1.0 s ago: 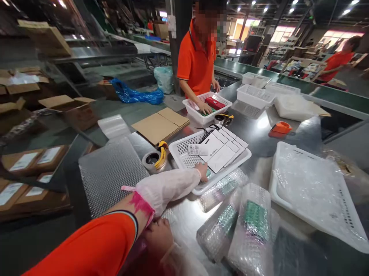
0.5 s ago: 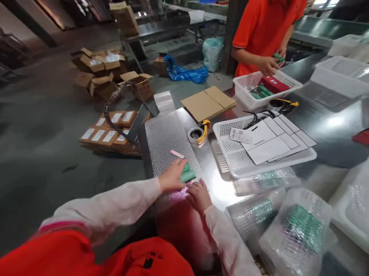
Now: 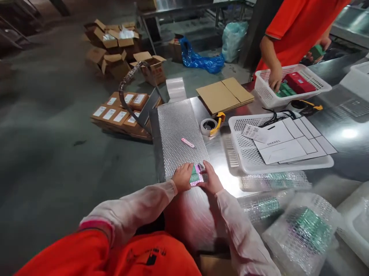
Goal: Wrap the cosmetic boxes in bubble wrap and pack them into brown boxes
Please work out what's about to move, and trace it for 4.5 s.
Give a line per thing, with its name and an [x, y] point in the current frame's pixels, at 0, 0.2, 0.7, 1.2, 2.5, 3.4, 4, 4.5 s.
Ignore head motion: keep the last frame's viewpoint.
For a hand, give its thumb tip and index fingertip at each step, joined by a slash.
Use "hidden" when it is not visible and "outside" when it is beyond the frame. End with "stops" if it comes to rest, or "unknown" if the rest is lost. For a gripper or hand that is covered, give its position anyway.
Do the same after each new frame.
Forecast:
small green cosmetic boxes: [195, 175] [195, 174] [183, 176] [185, 176] [178, 145] stops
bubble wrap sheet: [182, 142] [182, 142] [182, 142] [182, 142] [174, 135] [171, 131] [171, 136] [170, 143]
pink utility knife: [188, 143] [188, 143] [188, 143] hidden [165, 133] [165, 127] [164, 123] [161, 121]
right hand: [195, 183]/[201, 161] [195, 186]/[195, 163] [191, 184]/[185, 167] [191, 182]/[186, 170] [179, 152]/[177, 142] [180, 145]/[177, 130] [181, 146]/[177, 135] [176, 144]/[175, 141]

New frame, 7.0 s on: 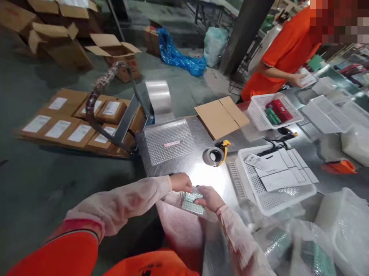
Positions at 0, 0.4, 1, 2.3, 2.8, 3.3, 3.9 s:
small green cosmetic boxes: [192, 202] [202, 203] [192, 211] hidden [205, 191] [214, 188] [206, 211]
bubble wrap sheet: [189, 203] [200, 205] [192, 211] hidden [205, 197] [209, 187] [200, 208]
yellow tape dispenser with clear tape: [216, 154] [217, 153] [206, 200] [173, 223] [187, 213] [191, 207] [191, 241]
left hand: [193, 188]/[190, 188] [228, 162]/[228, 152] [225, 205]/[214, 197] [165, 253]/[173, 223] [179, 244]/[186, 213] [180, 236]/[187, 209] [187, 265]/[193, 245]
right hand: [193, 200]/[196, 189] [198, 211]/[200, 194] [195, 222]/[199, 209] unknown

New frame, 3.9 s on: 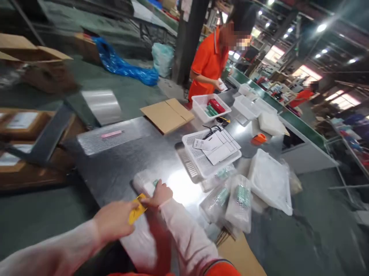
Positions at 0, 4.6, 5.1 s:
small green cosmetic boxes: [155, 185] [212, 180] [212, 180]
bubble wrap sheet: [148, 184] [213, 180] [213, 180]
yellow tape dispenser with clear tape: [136, 209] [157, 155] [157, 155]
brown cardboard box: [239, 257] hidden outside
right hand: [139, 200]/[158, 179] outside outside

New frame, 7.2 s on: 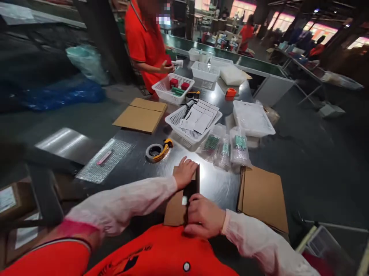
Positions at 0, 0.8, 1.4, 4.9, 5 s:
yellow tape dispenser with clear tape: [159, 150] [159, 150] [159, 150] [118, 172] [134, 173]
brown cardboard box: [183, 197] [188, 185] [189, 181] [160, 138] [150, 138]
left hand: [192, 169]/[198, 167] [170, 187]/[178, 181] [165, 161]/[166, 155] [119, 183]/[124, 176] [129, 189]/[136, 176]
right hand: [180, 232]/[184, 227] [161, 207]/[164, 185] [163, 194]/[168, 179] [159, 162]/[174, 148] [189, 163]/[196, 160]

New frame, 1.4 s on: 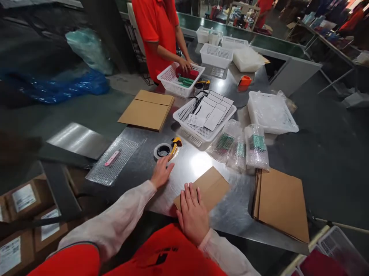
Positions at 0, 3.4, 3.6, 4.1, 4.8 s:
small green cosmetic boxes: [225, 142] [225, 142] [225, 142] [225, 142] [242, 133]
bubble wrap sheet: [224, 143] [224, 143] [224, 143] [224, 143] [240, 136]
yellow tape dispenser with clear tape: [167, 150] [125, 183] [142, 183] [178, 186] [178, 186]
brown cardboard box: [203, 193] [168, 138] [157, 139] stops
brown cardboard box: [282, 203] [282, 203] [282, 203] [280, 201] [283, 240]
left hand: [174, 167]/[175, 158] [127, 193]/[132, 183] [138, 198]/[145, 182] [189, 189]/[197, 177] [254, 143]/[247, 136]
right hand: [175, 209]/[180, 190] [168, 166]/[184, 150] [200, 168]/[208, 163] [291, 206]/[312, 216] outside/[319, 255]

